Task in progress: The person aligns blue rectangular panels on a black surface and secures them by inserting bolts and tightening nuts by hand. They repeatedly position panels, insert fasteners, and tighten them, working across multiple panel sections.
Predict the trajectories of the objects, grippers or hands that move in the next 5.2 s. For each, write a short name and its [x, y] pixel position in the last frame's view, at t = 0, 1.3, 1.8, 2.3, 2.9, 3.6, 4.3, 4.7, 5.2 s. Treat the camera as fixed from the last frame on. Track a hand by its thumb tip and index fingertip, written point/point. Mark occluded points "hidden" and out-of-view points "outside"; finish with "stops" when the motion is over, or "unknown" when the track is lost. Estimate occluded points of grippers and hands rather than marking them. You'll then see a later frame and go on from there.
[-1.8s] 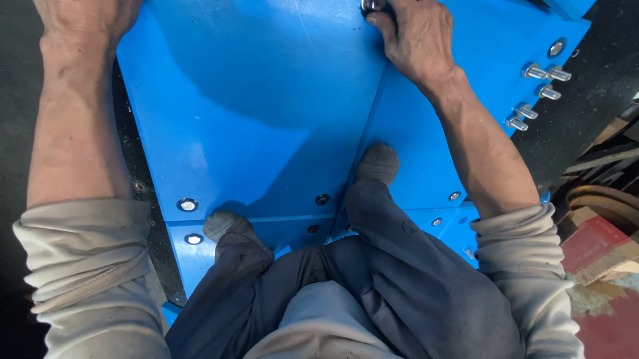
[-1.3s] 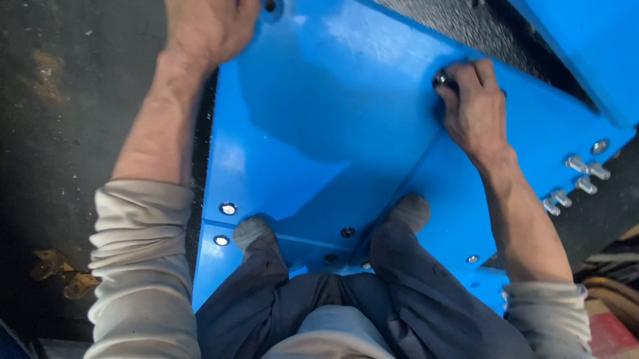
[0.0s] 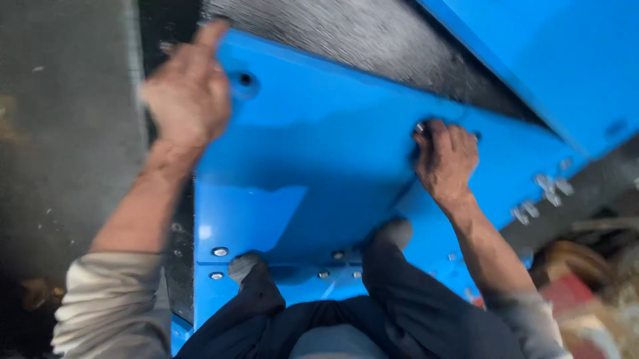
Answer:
silver hex bolt: [420, 129] [435, 205] hidden hidden [457, 205] stops
flat metal washer: hidden [415, 121] [407, 189] [430, 194] [445, 188] stops
left hand: [207, 67]/[216, 28] [425, 138]/[415, 136] [418, 201]/[419, 193] [379, 224]/[372, 212] [228, 256]/[215, 256] [221, 245]/[215, 256] [225, 244]/[212, 249] [223, 249]/[210, 253] [223, 257]/[209, 261]
right hand: [415, 134]/[428, 125] [448, 213]/[450, 205] [449, 209]/[448, 193] [447, 201]/[446, 195] [370, 250]/[371, 240] [338, 257]/[343, 251] [343, 250]/[340, 248] [342, 253]/[340, 252] [338, 257]/[339, 255]

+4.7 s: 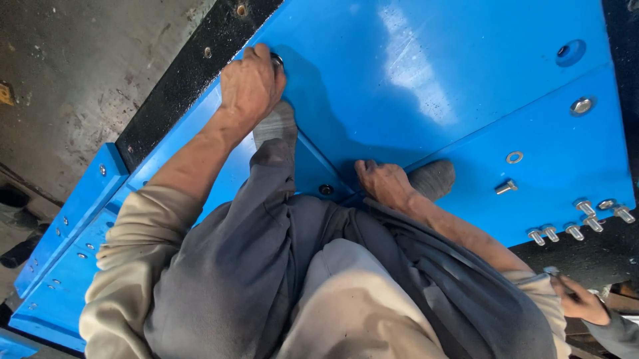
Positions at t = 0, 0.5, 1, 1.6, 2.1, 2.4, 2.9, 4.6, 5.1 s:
blue rectangular panel: [424, 55] [424, 55] [424, 55] [424, 55] [424, 55] [424, 55] [424, 55] hidden [404, 117]
silver hex bolt: [277, 61] [275, 62] [276, 64] [271, 64] [346, 134] [382, 136] [547, 175] stops
flat metal washer: hidden hidden hidden [276, 61] [276, 61] [277, 61] [287, 59] [518, 192] [518, 192]
left hand: [278, 68]/[263, 61] [276, 72]/[261, 62] [274, 69]/[258, 66] [266, 73]/[260, 64] [331, 138]/[334, 126] [289, 90]/[281, 71] [292, 76]/[285, 66] [360, 184]/[361, 174] [364, 174]/[358, 176]
right hand: [370, 173]/[369, 170] [364, 173]/[368, 171] [363, 175]/[368, 171] [362, 176]/[368, 171] [346, 150]/[346, 121] [380, 140]/[376, 131] [541, 168]/[549, 172] unknown

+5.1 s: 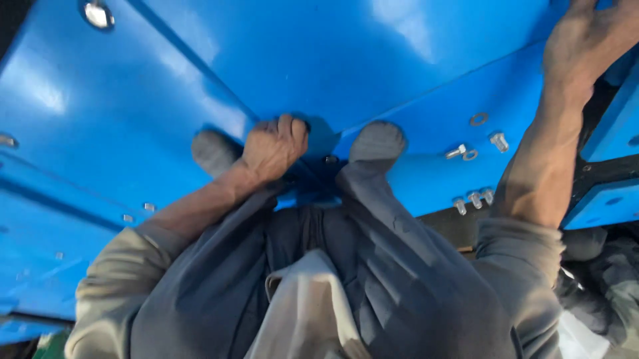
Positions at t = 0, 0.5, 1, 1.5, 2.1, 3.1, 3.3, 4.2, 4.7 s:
blue rectangular panel: [354, 45] [363, 42] [364, 39] [364, 44] [381, 12] [381, 25] [380, 17] outside hidden
silver hex bolt: [305, 127] [305, 118] [302, 116] [304, 117] [306, 112] [293, 128] [305, 127] [235, 101] [172, 132]
flat metal washer: hidden hidden hidden hidden hidden hidden hidden [237, 81] [148, 126]
left hand: [302, 122]/[293, 125] [305, 120]/[288, 121] [302, 118]/[286, 124] [303, 122]/[293, 127] [305, 120]/[291, 131] [286, 143]/[286, 128] [305, 142]/[307, 131] [242, 104]/[234, 98] [169, 121]/[123, 115]

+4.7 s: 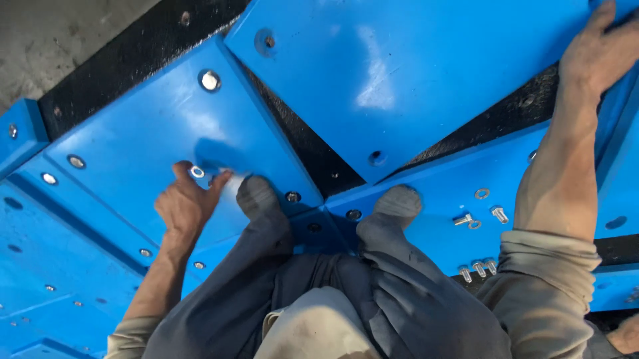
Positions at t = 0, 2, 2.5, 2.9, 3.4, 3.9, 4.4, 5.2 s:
blue rectangular panel: hidden [424, 20] [412, 59] [401, 64] [388, 71] [412, 57] [411, 57] [423, 51]
left hand: [226, 169]/[190, 160] [357, 154]/[356, 111] [307, 138]/[302, 121] [226, 118]/[199, 97] [251, 55]/[240, 24] [240, 52]/[231, 29] [237, 47]/[227, 23] [267, 44]/[248, 13]

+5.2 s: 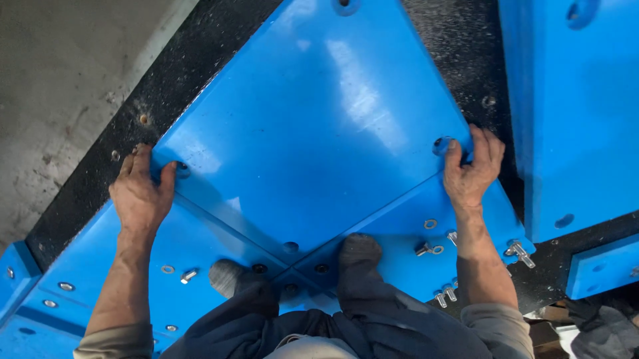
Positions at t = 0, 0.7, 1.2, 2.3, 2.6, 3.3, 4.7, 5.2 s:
blue rectangular panel: [310, 130] [285, 197] [316, 204] [330, 206] [328, 203] [300, 219] [258, 217] [258, 217]
flat metal washer: [168, 269] [168, 269] [168, 269] [168, 269] [168, 269] [168, 269] [139, 293] [160, 296]
left hand: [172, 164]/[146, 147] [141, 231]/[124, 232] [192, 269]/[165, 260] [290, 270]/[248, 238] [290, 271]/[249, 235] [287, 268]/[244, 238] [167, 277]/[150, 275] [202, 276]/[187, 272]
right hand: [454, 142]/[471, 127] [457, 122]/[470, 109] [465, 119]/[479, 104] [471, 116]/[483, 100] [474, 116]/[487, 100] [455, 133]/[462, 120] [461, 158]/[471, 143] [259, 248]/[249, 240]

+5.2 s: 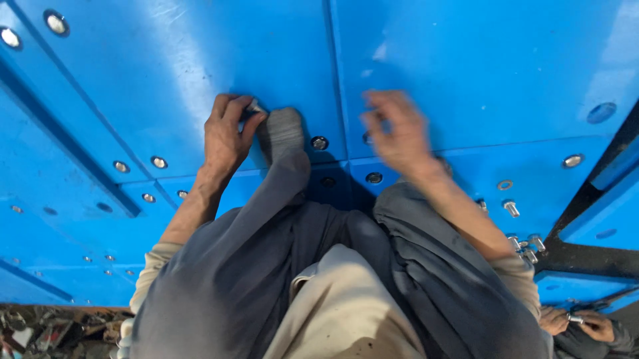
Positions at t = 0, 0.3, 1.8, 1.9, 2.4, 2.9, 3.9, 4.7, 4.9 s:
silver hex bolt: [254, 107] [261, 103] [344, 113] [344, 115] [345, 115] [344, 116] [362, 90] outside outside
flat metal washer: [262, 93] [294, 102] [294, 102] [294, 102] [294, 102] [315, 104] [346, 77] hidden hidden
left hand: [261, 116]/[248, 100] [258, 100]/[255, 99] [253, 114]/[236, 96] [260, 108]/[249, 86] [283, 95]/[278, 90] [316, 109]/[309, 103] [344, 78]/[361, 75] [333, 54]/[340, 45] [327, 66]/[336, 55]
right hand: [366, 115]/[366, 98] [316, 146]/[313, 115] [344, 125]/[348, 113] [344, 127]/[347, 116] [347, 126]/[350, 116] [348, 127]/[350, 116] [361, 102]/[368, 83] outside outside

